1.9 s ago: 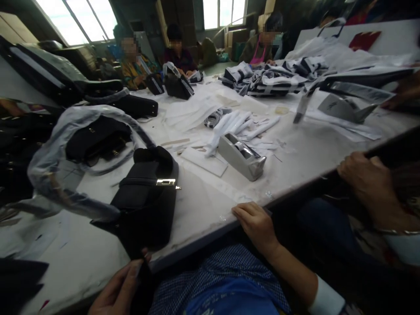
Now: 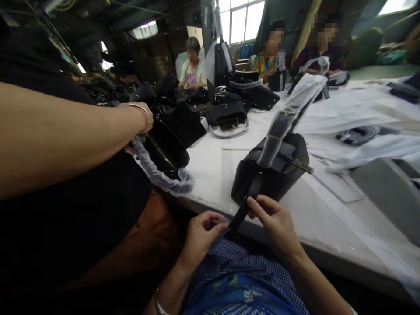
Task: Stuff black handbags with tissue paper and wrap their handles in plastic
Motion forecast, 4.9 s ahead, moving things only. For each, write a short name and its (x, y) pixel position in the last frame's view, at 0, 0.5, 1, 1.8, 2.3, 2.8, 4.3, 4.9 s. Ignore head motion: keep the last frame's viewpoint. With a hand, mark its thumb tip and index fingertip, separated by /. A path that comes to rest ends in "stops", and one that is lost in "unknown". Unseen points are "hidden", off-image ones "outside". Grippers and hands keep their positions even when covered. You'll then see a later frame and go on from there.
small translucent plastic sleeve: (219, 236) (219, 235) (219, 245) (226, 256) (226, 252) (225, 239) (247, 200) (254, 194)
left hand: (230, 225)/(225, 222) (228, 226)/(223, 216) (228, 223)/(228, 217) (232, 233)/(226, 227) (232, 230)/(225, 220) (226, 220)/(219, 212) (246, 188)/(249, 190) (252, 199)/(259, 192)
right hand: (248, 201)/(247, 206) (248, 198)/(246, 199) (249, 199)/(248, 200) (251, 199)/(250, 203) (249, 200)/(248, 204) (247, 201)/(247, 211) (252, 185)/(250, 190) (263, 186)/(257, 200)

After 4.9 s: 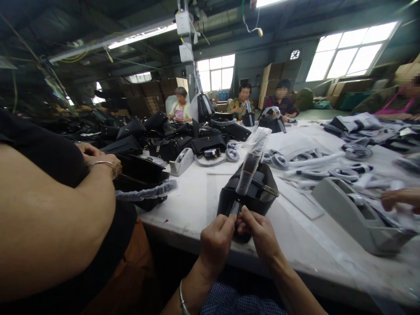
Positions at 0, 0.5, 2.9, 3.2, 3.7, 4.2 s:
small translucent plastic sleeve: (234, 218) (233, 227) hidden (233, 220) (231, 226) (232, 227)
piece of clear tape: hidden hidden (394, 249) (271, 228) (232, 222) (232, 225)
left hand: (233, 223)/(239, 215) (235, 246)/(240, 235) unknown
right hand: (240, 209)/(237, 224) (238, 208)/(240, 227) (397, 248)/(389, 251) (279, 232)/(274, 237) (234, 219)/(235, 229) (236, 225)/(233, 228)

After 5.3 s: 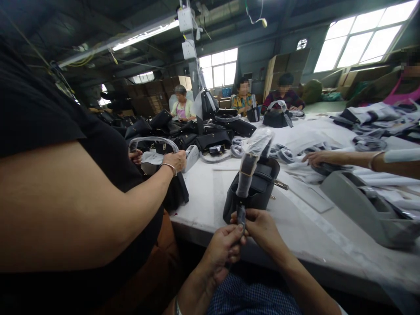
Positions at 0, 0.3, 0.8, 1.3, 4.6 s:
black handbag with plastic-wrapped handle: (253, 190) (251, 190) (250, 189) (251, 191) (260, 213)
left hand: (245, 226)/(247, 235) (243, 224)/(247, 233) (240, 222)/(245, 233) (240, 223)/(242, 237) (223, 191)/(219, 181)
right hand: (236, 219)/(232, 219) (248, 218)/(236, 220) (231, 214)/(227, 217) (242, 216)/(240, 221) (316, 247)/(320, 222)

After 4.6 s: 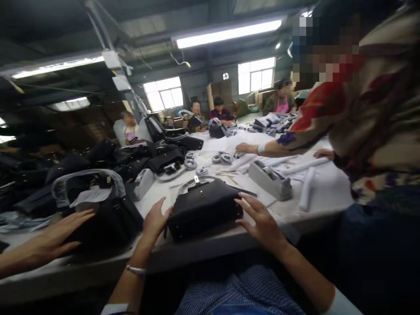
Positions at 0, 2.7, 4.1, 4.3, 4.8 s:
white tissue paper sheet: hidden (196, 150) (203, 202) (201, 197) (203, 200)
left hand: (173, 203)/(169, 196) (202, 225)/(209, 214) (201, 238)/(203, 225) (207, 209)/(210, 203) (202, 214)/(203, 204)
right hand: (239, 218)/(236, 200) (206, 147)/(201, 144) (225, 212)/(204, 210) (225, 213)/(204, 209) (212, 213)/(205, 203)

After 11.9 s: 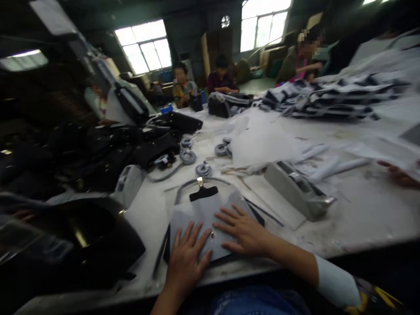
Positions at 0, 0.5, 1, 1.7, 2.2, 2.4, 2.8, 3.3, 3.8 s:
white tissue paper sheet: (210, 227) (212, 229) (207, 218) (208, 221) (210, 224) (211, 226) (213, 229) (212, 227) (220, 232)
left hand: (205, 251)/(210, 233) (210, 255)/(210, 232) (194, 221)/(197, 213) (200, 218)/(196, 216) (201, 222)/(194, 221) (197, 219)/(193, 222) (197, 219)/(194, 220) (200, 222)/(201, 215) (214, 255)/(211, 225)
right hand: (223, 249)/(213, 227) (226, 249)/(212, 226) (224, 212)/(217, 207) (220, 209)/(221, 211) (220, 211)/(226, 213) (221, 211)/(227, 213) (220, 211)/(229, 213) (219, 213)/(228, 213) (219, 209)/(225, 208)

